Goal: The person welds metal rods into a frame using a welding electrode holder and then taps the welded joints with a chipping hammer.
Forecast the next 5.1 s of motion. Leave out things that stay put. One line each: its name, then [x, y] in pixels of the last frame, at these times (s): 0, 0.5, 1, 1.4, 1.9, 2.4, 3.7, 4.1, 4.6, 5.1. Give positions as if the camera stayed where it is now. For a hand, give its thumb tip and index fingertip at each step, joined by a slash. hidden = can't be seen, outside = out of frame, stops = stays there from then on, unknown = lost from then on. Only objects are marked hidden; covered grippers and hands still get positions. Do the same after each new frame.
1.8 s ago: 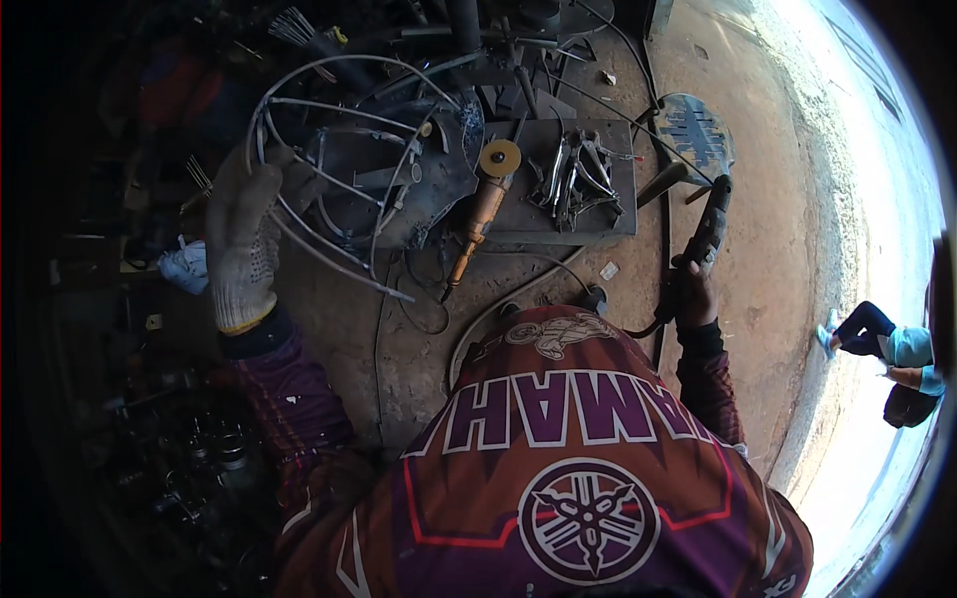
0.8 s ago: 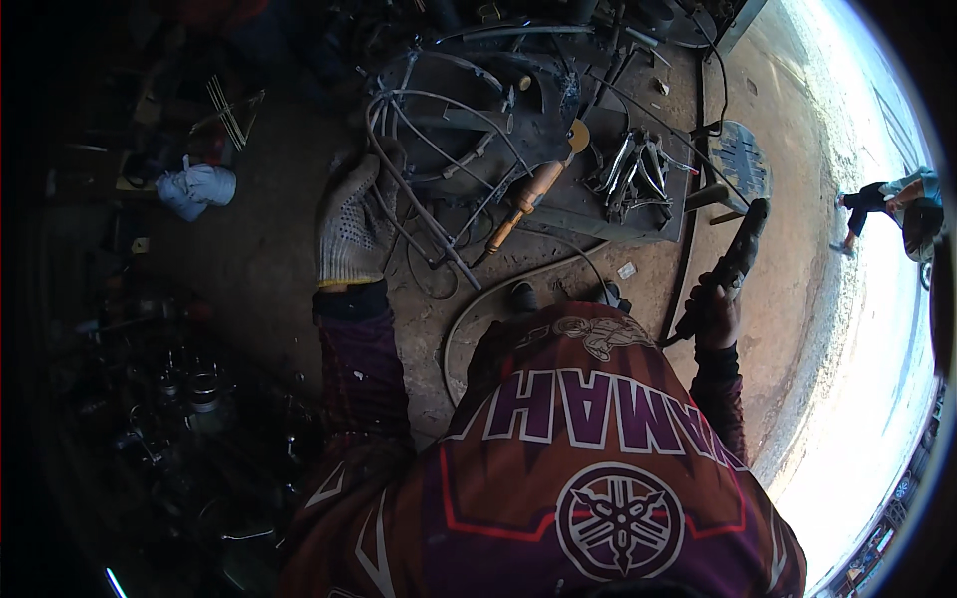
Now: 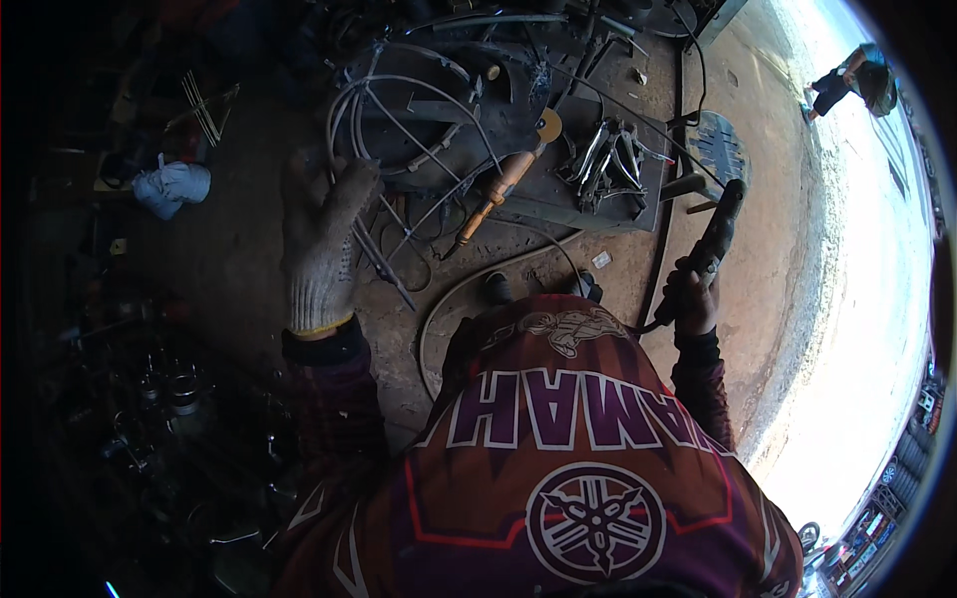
curved metal rod frame: [407, 149] [434, 132] [436, 129] [436, 126] [432, 135] stops
black welding electrode holder with rod: [715, 239] [723, 259] [723, 259] [708, 219] [695, 188] [709, 196] [701, 184] [697, 179] [706, 188] [696, 173]
left hand: [354, 175]/[325, 147] [422, 115]/[359, 66] [424, 118]/[355, 60] [436, 129]/[397, 84] [447, 142]/[416, 117] [441, 149]/[409, 111] [442, 156]/[421, 135] [442, 160]/[416, 130] [440, 150]/[418, 125] [431, 155]/[375, 101]
right hand: [690, 275]/[692, 249] [685, 302]/[704, 269] [679, 302]/[702, 270] [665, 265]/[699, 238] [657, 234]/[687, 209] [672, 236]/[690, 226] [660, 236]/[707, 210] [658, 234]/[706, 203] [669, 241]/[705, 216] [658, 231]/[704, 196]

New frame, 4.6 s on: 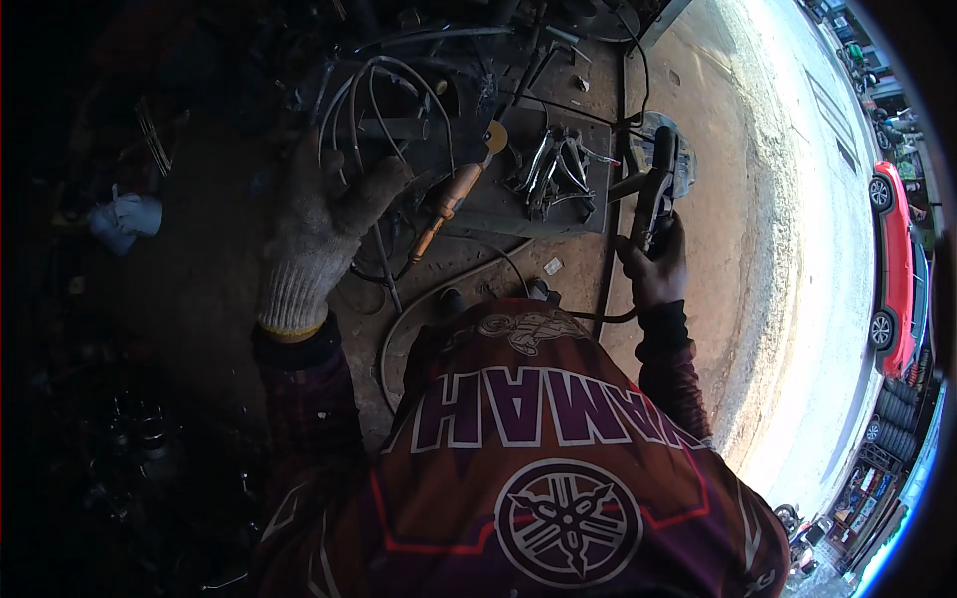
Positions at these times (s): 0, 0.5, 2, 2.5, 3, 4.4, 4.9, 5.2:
curved metal rod frame: [384, 152] [381, 157] [385, 163] [380, 157] [398, 155] [411, 169] [389, 184] [388, 184]
black welding electrode holder with rod: [655, 187] [644, 174] [639, 196] [685, 259] [652, 304] [660, 328] [659, 317] [665, 319]
left hand: [396, 167]/[372, 143] [386, 173]/[331, 120] [379, 171]/[350, 129] [370, 172]/[340, 122] [433, 156]/[367, 109] [340, 112]/[371, 99] [352, 123]/[372, 133] [338, 125]/[354, 120]
right hand: [622, 241]/[655, 215] [611, 232]/[653, 195] [606, 247]/[642, 217] [635, 311]/[679, 268] [599, 355]/[649, 301] [602, 374]/[665, 327] [604, 369]/[660, 317] [613, 367]/[664, 319]

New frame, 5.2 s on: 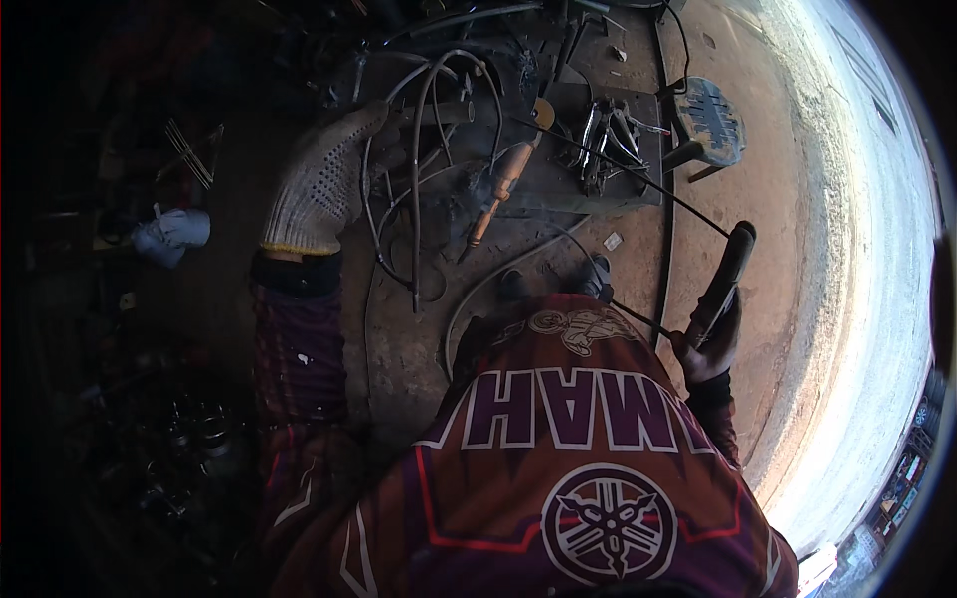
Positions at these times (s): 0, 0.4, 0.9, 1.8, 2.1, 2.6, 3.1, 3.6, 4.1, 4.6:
curved metal rod frame: [426, 161] [412, 161] [416, 154] [455, 140] [461, 137] [463, 136] [465, 139] [453, 139] stops
black welding electrode holder with rod: [724, 283] [725, 284] [723, 284] [690, 284] [685, 280] [685, 280] [685, 281] [685, 284] [686, 284] [694, 283]
left hand: [368, 112]/[384, 106] [347, 116]/[363, 116] [349, 106]/[367, 110] [405, 99]/[403, 89] [413, 105]/[392, 85] [411, 100]/[399, 74] [427, 87]/[423, 78] [403, 90]/[395, 80] [413, 89]/[409, 83] [408, 87]/[395, 76]
right hand: [673, 335]/[723, 284] [673, 338]/[722, 284] [671, 339]/[721, 286] [651, 338]/[699, 278] [648, 334]/[693, 273] [651, 335]/[695, 274] [645, 339]/[696, 273] [649, 339]/[695, 278] [648, 338]/[692, 277] [653, 338]/[701, 276]

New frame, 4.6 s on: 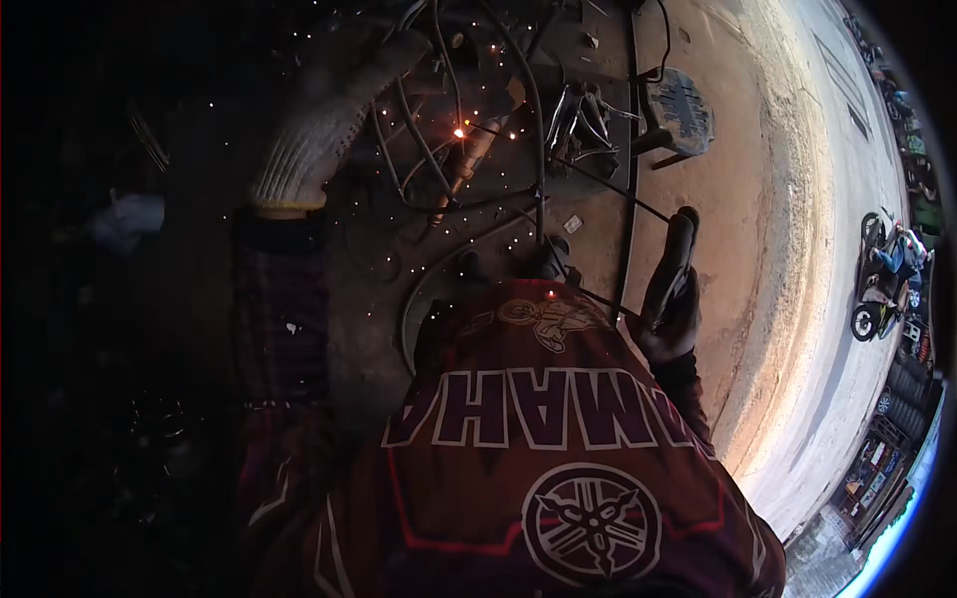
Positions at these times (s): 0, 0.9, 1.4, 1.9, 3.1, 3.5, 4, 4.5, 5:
curved metal rod frame: [453, 105] [455, 106] [453, 108] [459, 105] [459, 103] [460, 101] [451, 107] [448, 108] [408, 124]
black welding electrode holder with rod: [671, 268] [661, 268] [667, 267] [657, 269] [656, 268] [655, 267] [652, 265] [673, 267] [672, 260]
left hand: [411, 46]/[390, 37] [414, 48]/[388, 40] [403, 50]/[380, 37] [394, 63]/[401, 35] [384, 70]/[401, 40] [388, 57]/[396, 28] [397, 67]/[394, 34] [395, 67]/[393, 36] [348, 95]/[343, 69]

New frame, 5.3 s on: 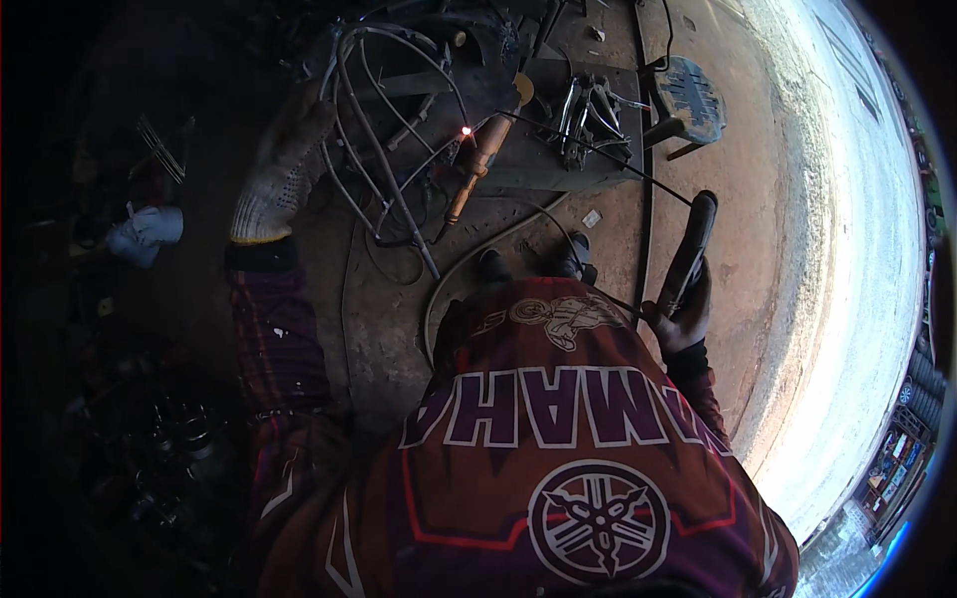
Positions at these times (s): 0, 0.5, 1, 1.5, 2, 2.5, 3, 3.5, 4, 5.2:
curved metal rod frame: [393, 135] [400, 130] [402, 130] [406, 128] stops
black welding electrode holder with rod: [689, 251] [686, 256] [671, 248] [668, 243] [670, 243] [671, 243] [669, 242] [681, 245] [672, 244] [670, 241]
left hand: [311, 119]/[318, 85] [335, 114]/[341, 88] [315, 118]/[345, 92] [324, 118]/[348, 96] [320, 119]/[338, 93] [325, 116]/[351, 90] [328, 122]/[344, 94] [333, 117]/[345, 89] [345, 114]/[358, 88] [347, 116]/[362, 83]
right hand: [644, 306]/[695, 253] [641, 311]/[691, 254] [632, 307]/[680, 244] [631, 303]/[678, 241] [635, 304]/[679, 245] [633, 303]/[676, 239] [633, 303]/[678, 245] [639, 302]/[681, 241] [634, 301]/[679, 240] [632, 300]/[672, 235]

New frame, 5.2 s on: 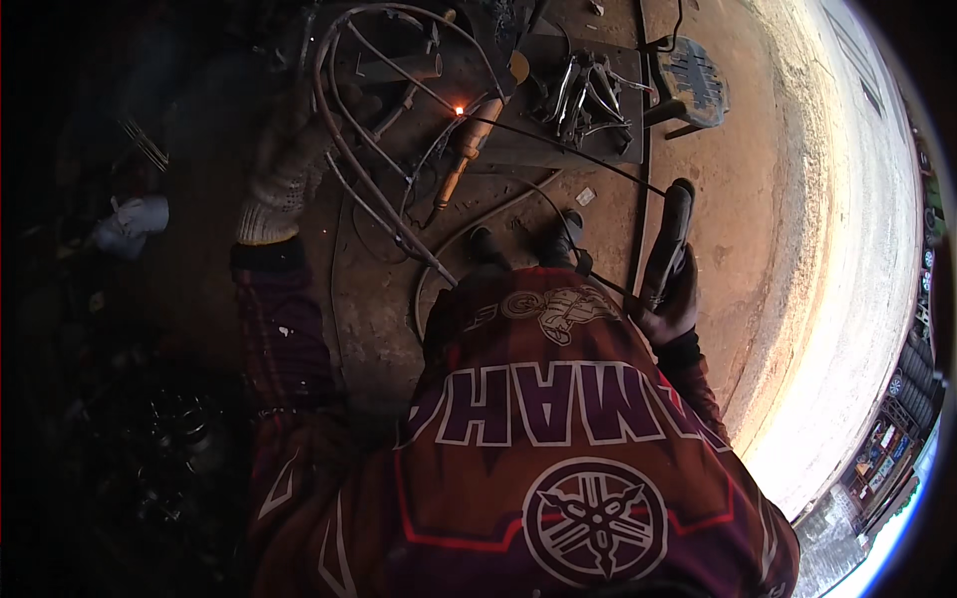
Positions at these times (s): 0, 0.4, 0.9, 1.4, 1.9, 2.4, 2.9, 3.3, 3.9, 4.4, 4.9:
curved metal rod frame: [401, 120] [407, 119] [411, 113] [448, 104] [449, 104] [446, 104] [426, 105] [431, 110] [432, 113] stops
black welding electrode holder with rod: [668, 242] [667, 242] [678, 243] [677, 247] [677, 245] [675, 244] [688, 238] [677, 241] [671, 242] stops
left hand: [329, 114]/[345, 74] [322, 102]/[330, 69] [363, 78]/[365, 63] [337, 74]/[352, 43] [342, 73]/[358, 39] [321, 80]/[363, 37] [363, 80]/[371, 63] [361, 87]/[371, 66] [334, 69]/[374, 64] [351, 78]/[378, 57] [373, 91]/[388, 55]

